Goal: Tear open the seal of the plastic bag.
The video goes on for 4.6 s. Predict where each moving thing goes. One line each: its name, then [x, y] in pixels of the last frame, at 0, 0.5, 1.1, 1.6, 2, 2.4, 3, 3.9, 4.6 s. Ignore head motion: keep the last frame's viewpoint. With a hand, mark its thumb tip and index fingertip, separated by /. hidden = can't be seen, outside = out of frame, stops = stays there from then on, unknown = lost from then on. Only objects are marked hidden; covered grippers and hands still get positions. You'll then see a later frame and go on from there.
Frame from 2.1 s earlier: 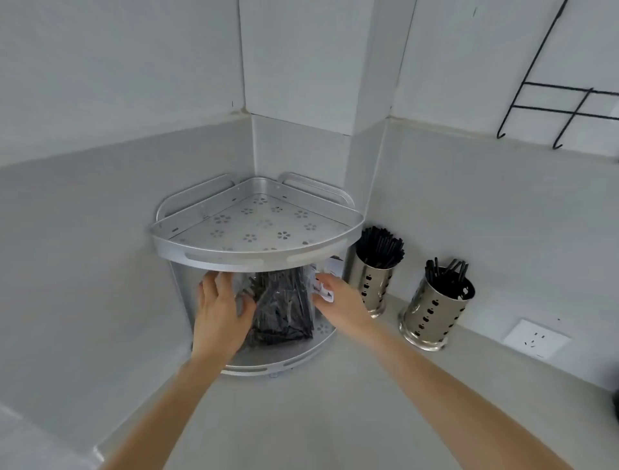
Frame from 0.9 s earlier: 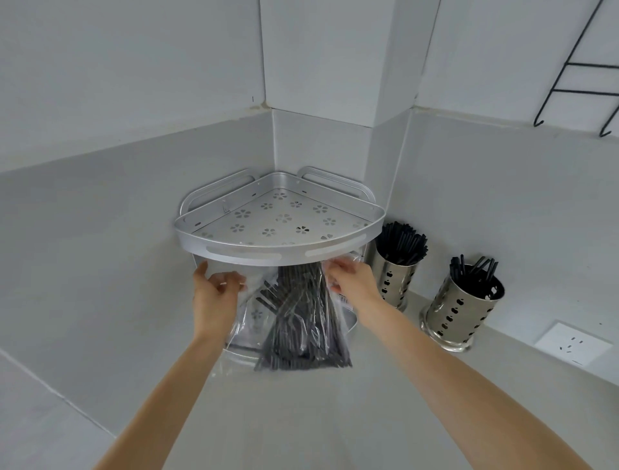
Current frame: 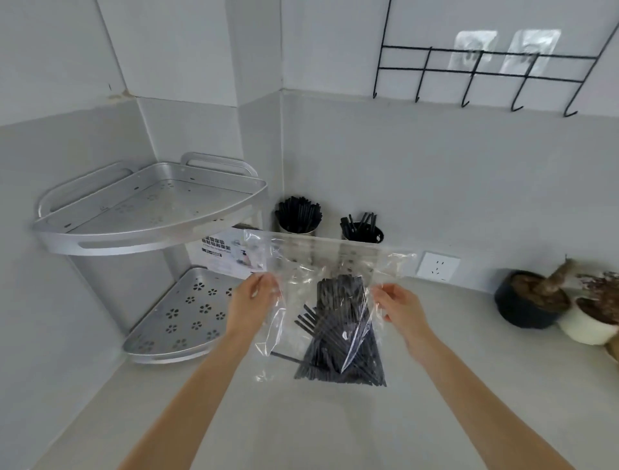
clear plastic bag: [324, 308] [373, 297] [365, 314] [378, 321] [375, 320] [361, 310] [357, 329] [351, 311] [352, 309]
bunch of black straws: [340, 334] [386, 324] [382, 336] [388, 344] [392, 341] [375, 336] [373, 344] [366, 338] [366, 341]
left hand: [273, 274]/[284, 277] [334, 251]/[335, 263] [343, 253]/[350, 246] [369, 261]/[383, 248] [362, 254]/[383, 250] [342, 247]/[360, 248] [365, 255]/[374, 249] [332, 243]/[344, 249] [327, 238]/[337, 254]
right hand: [374, 287]/[372, 289] [451, 284]/[456, 280] [437, 267]/[443, 262] [365, 239]/[377, 237] [387, 244]/[384, 244] [414, 238]/[410, 236] [383, 256]/[384, 257] [405, 242]/[401, 232] [420, 249]/[416, 248]

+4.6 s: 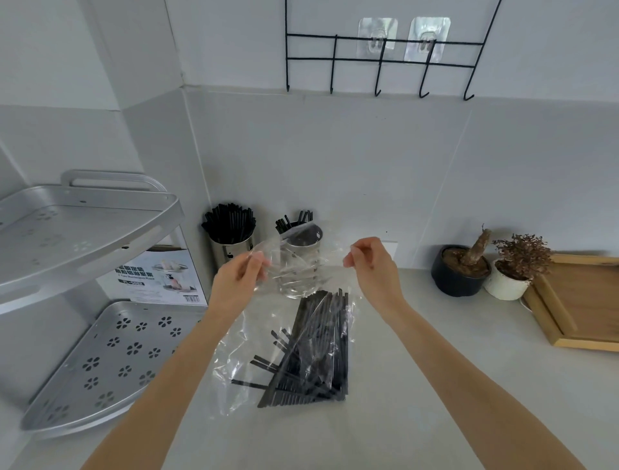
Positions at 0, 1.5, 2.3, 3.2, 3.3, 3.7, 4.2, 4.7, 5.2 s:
clear plastic bag: [295, 322] [313, 299] [314, 288] [290, 295] [292, 295] [316, 280] [327, 287] [328, 297] [348, 272]
bunch of black straws: [314, 354] [320, 347] [333, 336] [313, 339] [314, 339] [344, 324] [346, 331] [343, 336] [336, 316]
left hand: [258, 250]/[270, 266] [245, 233]/[262, 256] [252, 238]/[268, 255] [236, 241]/[251, 258] [236, 240]/[253, 255] [242, 248]/[257, 256] [265, 278]/[262, 273] [274, 369]/[268, 346] [288, 271]/[294, 272]
right hand: [356, 246]/[351, 246] [378, 207]/[384, 225] [371, 199]/[377, 204] [344, 305]/[341, 303] [345, 306]/[343, 303] [374, 286]/[368, 278] [381, 298]/[376, 298] [380, 302]/[373, 299] [389, 306]/[384, 305]

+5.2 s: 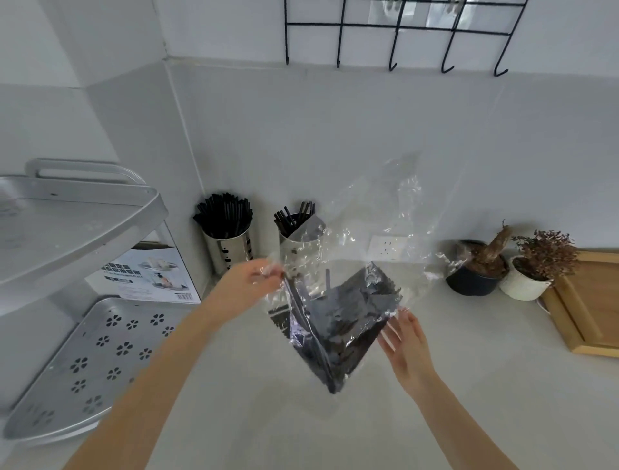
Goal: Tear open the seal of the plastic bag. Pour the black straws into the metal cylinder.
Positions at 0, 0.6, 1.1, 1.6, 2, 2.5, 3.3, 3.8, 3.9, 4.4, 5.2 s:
clear plastic bag: [353, 276] [375, 261] [348, 274] [330, 270] [326, 278] [345, 268] [334, 278] [391, 275] [414, 259] [422, 213] [462, 249]
bunch of black straws: [339, 325] [341, 322] [326, 329] [328, 332] [313, 336] [329, 329] [343, 315] [378, 299] [384, 293] [388, 266] [454, 314]
perforated metal cylinder: [301, 254] [301, 254] [301, 254] [301, 254] [301, 254] [301, 254] [301, 254] [301, 254] [301, 254] [305, 255] [309, 318]
left hand: [285, 276]/[292, 278] [305, 272]/[312, 270] [297, 275]/[292, 276] [285, 304]/[278, 289] [298, 282]/[298, 283] [307, 296]/[311, 284] [327, 280]/[323, 289] [348, 279]/[356, 268] [323, 272]/[329, 263] [298, 254]/[299, 232] [301, 308]/[305, 303]
right hand: [396, 312]/[392, 311] [381, 310]/[377, 308] [370, 304]/[358, 305] [366, 305]/[355, 304] [340, 307]/[330, 305] [322, 312]/[353, 289] [303, 382]/[348, 315] [396, 319]/[396, 301] [402, 312]/[412, 286] [416, 284]/[421, 257] [500, 321]/[496, 296]

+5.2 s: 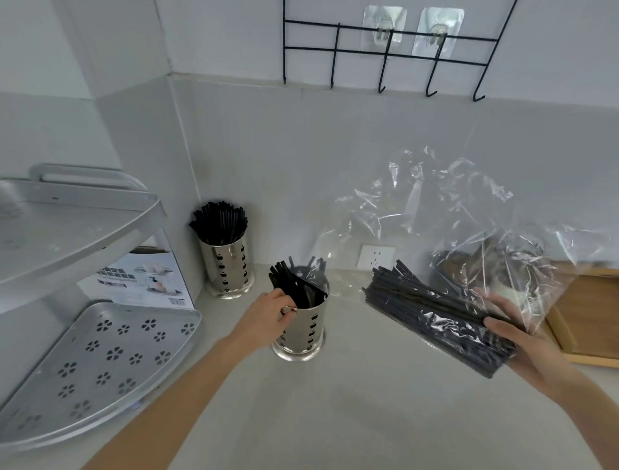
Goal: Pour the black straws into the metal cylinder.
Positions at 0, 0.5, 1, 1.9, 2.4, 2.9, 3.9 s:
clear plastic bag: [445, 257] [423, 248] [387, 244] [375, 216] [366, 213] [359, 209] [375, 197]
bunch of black straws: [437, 318] [432, 309] [408, 303] [414, 261] [416, 259] [411, 254] [424, 242]
perforated metal cylinder: [301, 323] [298, 339] stops
left hand: [293, 313]/[297, 308] [291, 311]/[289, 278] [281, 292]/[277, 283] [278, 315]/[275, 302] [268, 318]/[272, 309] [276, 314]/[271, 317] [294, 294]/[306, 286]
right hand: [480, 325]/[475, 301] [471, 301]/[458, 277] [449, 289]/[429, 265] [433, 222]/[423, 217] [428, 219]/[416, 212] [424, 210]/[416, 217] [442, 196]/[431, 191]

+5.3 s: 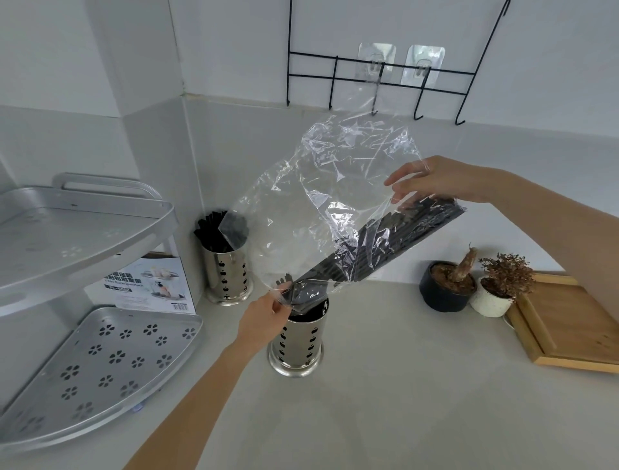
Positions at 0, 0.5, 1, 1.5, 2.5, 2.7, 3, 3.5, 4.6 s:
clear plastic bag: [337, 204] [333, 200] [317, 197] [309, 203] [299, 217] [297, 212] [293, 211] [297, 210] [305, 211]
bunch of black straws: [382, 242] [377, 241] [368, 233] [358, 243] [334, 253] [330, 248] [323, 253] [319, 263] [318, 268]
left hand: [284, 304]/[283, 300] [290, 306]/[296, 291] [295, 306]/[293, 298] [283, 311]/[290, 290] [288, 314]/[282, 290] [288, 315]/[283, 278] [280, 316]/[281, 281] [287, 320]/[274, 287] [284, 302]/[282, 275]
right hand: [392, 192]/[384, 187] [384, 183]/[377, 182] [364, 173]/[357, 170] [355, 182]/[348, 181] [329, 183]/[327, 183] [327, 175]/[325, 174] [326, 174]/[325, 176] [330, 179]/[332, 180] [331, 176]/[330, 179]

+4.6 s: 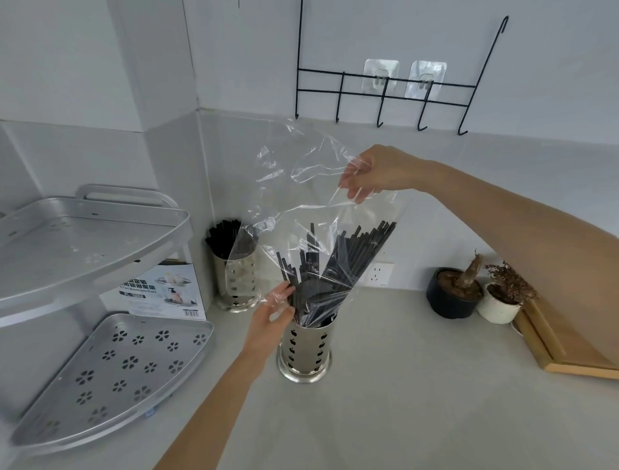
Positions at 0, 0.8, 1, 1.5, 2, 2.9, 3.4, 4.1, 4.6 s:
clear plastic bag: [314, 218] [313, 213] [312, 206] [309, 205] [318, 194] [344, 174] [380, 171] [362, 181] [354, 184]
bunch of black straws: [327, 273] [317, 287] [313, 291] stops
left hand: [294, 307]/[292, 281] [294, 305]/[293, 285] [292, 303]/[287, 283] [298, 301]/[300, 287] [293, 295]/[286, 271] [281, 265]/[281, 256] [300, 258]/[302, 245] [296, 293]/[308, 280] [294, 307]/[322, 293]
right hand: [340, 185]/[339, 187] [336, 173]/[335, 177] [335, 168]/[334, 172] [331, 161]/[329, 166] [351, 151]/[350, 155] [395, 124]/[399, 131] [440, 119]/[440, 125] [411, 128]/[412, 136] [401, 132]/[401, 139]

